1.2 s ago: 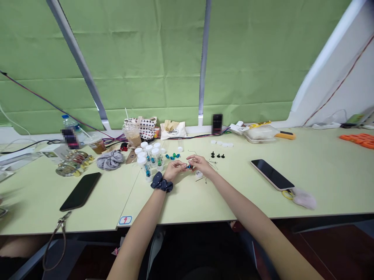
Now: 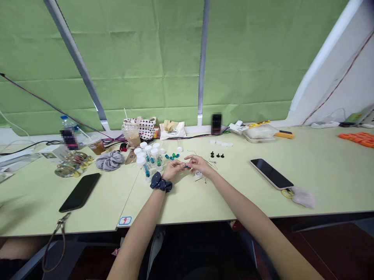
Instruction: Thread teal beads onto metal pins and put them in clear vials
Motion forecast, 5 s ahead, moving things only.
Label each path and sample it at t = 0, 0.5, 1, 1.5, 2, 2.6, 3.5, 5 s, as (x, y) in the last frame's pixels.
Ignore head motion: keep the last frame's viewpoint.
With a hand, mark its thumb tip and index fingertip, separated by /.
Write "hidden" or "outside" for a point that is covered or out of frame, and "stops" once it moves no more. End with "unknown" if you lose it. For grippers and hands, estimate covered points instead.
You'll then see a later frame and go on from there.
teal beads on a metal pin: (188, 167) (188, 167) (187, 167) (187, 167) (187, 167) (187, 166) hidden (202, 157)
left hand: (185, 165)/(185, 165) (185, 165)/(185, 165) (185, 165)/(185, 165) (185, 165)/(185, 165) (184, 165)/(184, 165) (184, 165)/(184, 165) (188, 164)/(185, 164) (191, 174)/(192, 166)
right hand: (188, 163)/(185, 160) (188, 163)/(185, 159) (188, 163)/(185, 159) (188, 163)/(185, 159) (188, 163)/(185, 159) (188, 162)/(186, 159) (181, 155)/(180, 156) (209, 136)/(201, 149)

